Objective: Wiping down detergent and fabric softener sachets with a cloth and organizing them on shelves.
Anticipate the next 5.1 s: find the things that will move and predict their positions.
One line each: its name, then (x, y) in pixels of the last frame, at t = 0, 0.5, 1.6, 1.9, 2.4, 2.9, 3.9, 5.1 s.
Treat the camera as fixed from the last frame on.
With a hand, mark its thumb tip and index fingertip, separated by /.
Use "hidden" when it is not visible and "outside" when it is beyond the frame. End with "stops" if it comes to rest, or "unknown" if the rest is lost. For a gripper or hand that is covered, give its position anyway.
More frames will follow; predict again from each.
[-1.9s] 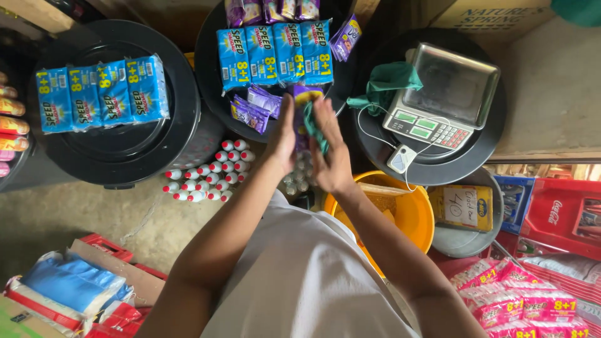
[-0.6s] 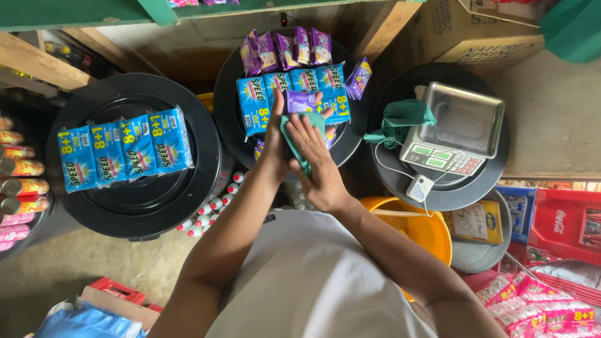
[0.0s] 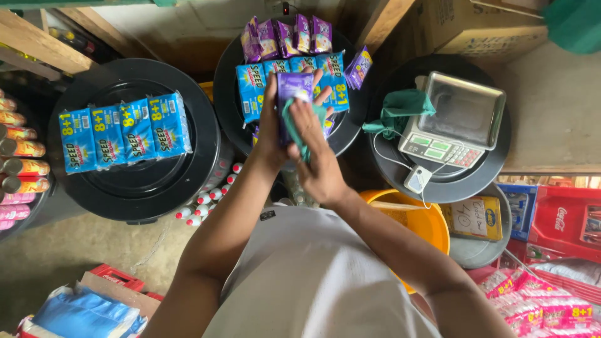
green wiping cloth: (299, 130) (327, 171) (388, 193) (385, 195) (402, 171) (370, 188) (331, 116) (293, 92)
violet and yellow Del sachet bundle: (295, 101) (307, 119) (344, 135) (343, 137) (367, 140) (349, 143) (301, 117) (255, 80)
left hand: (268, 76)/(310, 68) (267, 97)/(313, 94) (311, 119)/(344, 122) (313, 121)/(347, 122) (331, 127)/(365, 120) (315, 126)/(343, 103) (319, 126)/(308, 109) (264, 53)/(262, 52)
right hand: (285, 153)/(287, 111) (321, 195)/(316, 156) (394, 206)/(396, 187) (393, 205)/(395, 186) (401, 184)/(404, 157) (375, 206)/(367, 176) (342, 135)/(330, 100) (299, 84)/(298, 69)

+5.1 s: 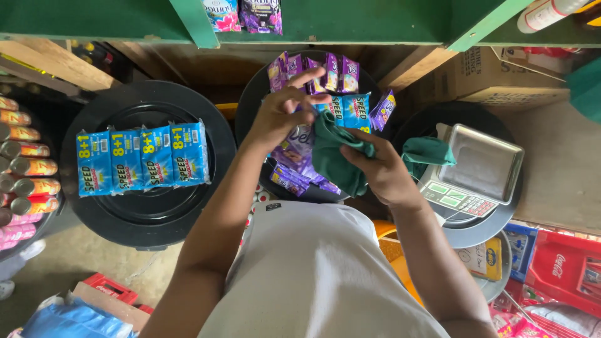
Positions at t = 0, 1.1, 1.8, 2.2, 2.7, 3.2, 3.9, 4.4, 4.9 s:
green wiping cloth: (336, 155) (458, 160) (399, 203) (409, 184) (359, 190) (347, 158) (346, 148) stops
violet and yellow Del sachet bundle: (300, 143) (378, 164) (380, 165) (363, 156) (332, 148) (349, 114) (350, 107) (343, 106) (349, 109)
left hand: (313, 118)/(310, 115) (373, 191)/(369, 161) (379, 200)/(377, 171) (372, 191)/(367, 156) (317, 138)/(334, 133) (386, 137)/(379, 90) (321, 114)/(326, 94) (314, 129)/(321, 112) (315, 142)/(323, 125)
right hand: (345, 150)/(342, 131) (461, 161)/(466, 150) (419, 207)/(405, 190) (414, 189)/(406, 174) (355, 168)/(353, 150) (346, 126)/(341, 120) (347, 118)/(343, 116) stops

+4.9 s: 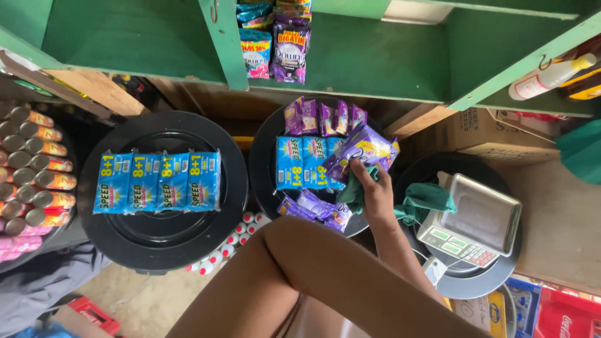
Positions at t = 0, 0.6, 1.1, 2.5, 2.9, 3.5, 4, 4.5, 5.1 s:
green wiping cloth: (355, 188) (360, 189) (373, 198) (353, 184) (341, 114) (357, 95) (334, 63) (341, 54) (392, 182)
violet and yellow Del sachet bundle: (361, 153) (361, 155) (372, 162) (346, 151) (331, 76) (349, 58) (334, 45) (321, 34) hidden
left hand: (329, 180)/(336, 165) (341, 201)/(351, 191) (358, 219)/(369, 210) (335, 172)/(329, 143) (317, 94)/(307, 67) (339, 87)/(332, 53) (329, 97)/(329, 72) (327, 94)/(328, 71) (297, 138)/(306, 120)
right hand: (356, 162)/(355, 156) (357, 167)/(355, 162) (369, 175)/(365, 167) (343, 167)/(344, 161) (329, 97)/(331, 86) (347, 69)/(350, 66) (332, 24)/(343, 10) (346, 24)/(356, 18) (400, 175)/(394, 171)

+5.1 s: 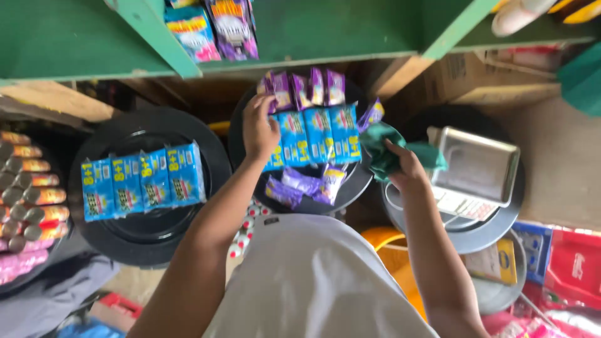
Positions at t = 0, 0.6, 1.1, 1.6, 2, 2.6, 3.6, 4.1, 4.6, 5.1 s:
green wiping cloth: (380, 150) (400, 178) (406, 201) (417, 240) (429, 245) (336, 278) outside (224, 317) (237, 184) (283, 160)
violet and yellow Del sachet bundle: (371, 115) (371, 115) (371, 115) (426, 86) (417, 221) outside outside outside (174, 188) (167, 137)
left hand: (273, 118)/(278, 98) (267, 127)/(250, 111) (349, 98)/(356, 76) (385, 103)/(380, 85) (375, 212)/(383, 210) (326, 247)/(346, 223) (205, 310)/(249, 294) (185, 269)/(233, 249) (205, 159)/(243, 158) (217, 116)/(259, 111)
right hand: (388, 142)/(382, 138) (409, 178)/(404, 168) (409, 202)/(409, 198) (421, 242)/(418, 234) (434, 248)/(428, 239) (336, 307)/(333, 280) outside outside/(198, 325) (242, 213)/(216, 183) (284, 169)/(281, 173)

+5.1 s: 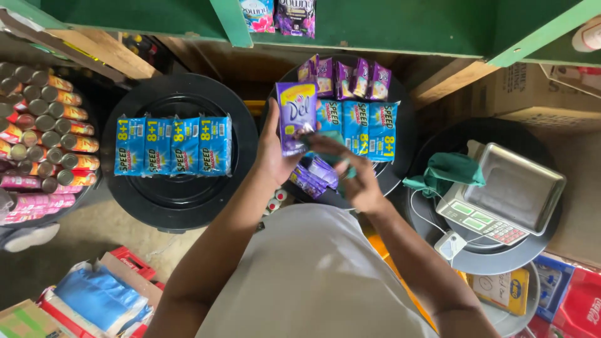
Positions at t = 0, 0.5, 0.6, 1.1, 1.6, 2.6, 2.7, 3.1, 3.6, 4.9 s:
green wiping cloth: (333, 155) (358, 124) (357, 128) (326, 89) (309, 104) (359, 140) (360, 136) (368, 97) (370, 21) (336, 3)
violet and yellow Del sachet bundle: (297, 117) (318, 103) (331, 113) (309, 111) (324, 89) (322, 100) (329, 99) (349, 73) outside hidden
left hand: (270, 100)/(310, 101) (298, 91)/(321, 87) (315, 93)/(329, 94) (301, 94)/(332, 85) (301, 131)/(332, 84) (323, 88)/(315, 70) (327, 93)/(314, 73) (346, 78)/(341, 37) (349, 60)/(333, 28) (343, 75)/(348, 38)
right hand: (336, 164)/(327, 167) (385, 114)/(357, 105) (374, 109)/(348, 98) (327, 105)/(325, 68) (296, 124)/(299, 88) (360, 111)/(348, 115) (349, 111)/(347, 107) (353, 84)/(355, 74) outside outside

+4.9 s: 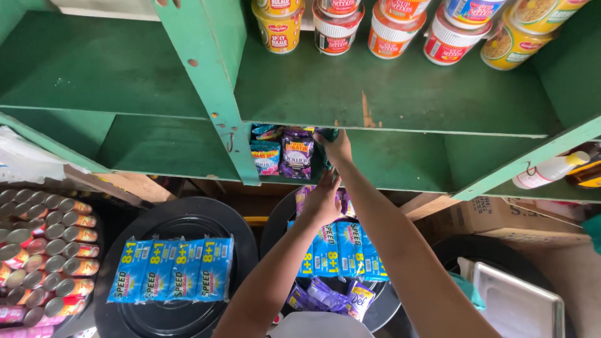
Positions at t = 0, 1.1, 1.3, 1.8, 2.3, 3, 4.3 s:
green wiping cloth: (326, 146) (354, 164) (374, 198) (373, 294) (401, 296) (379, 229) (385, 290)
magenta-purple Del sachet bundle: (302, 198) (302, 198) (302, 198) (302, 198) (303, 189) (331, 227) (316, 222)
left hand: (335, 199)/(337, 171) (336, 201)/(338, 171) (338, 203)/(340, 171) (297, 224)/(296, 206) (308, 196)/(291, 179) (325, 231)/(319, 219) (305, 300)/(313, 266)
right hand: (314, 135)/(333, 129) (354, 148)/(355, 144) (379, 176)/(369, 177) (380, 281)/(373, 282) (406, 300)/(403, 292) (388, 228)/(382, 221) (391, 287)/(386, 281)

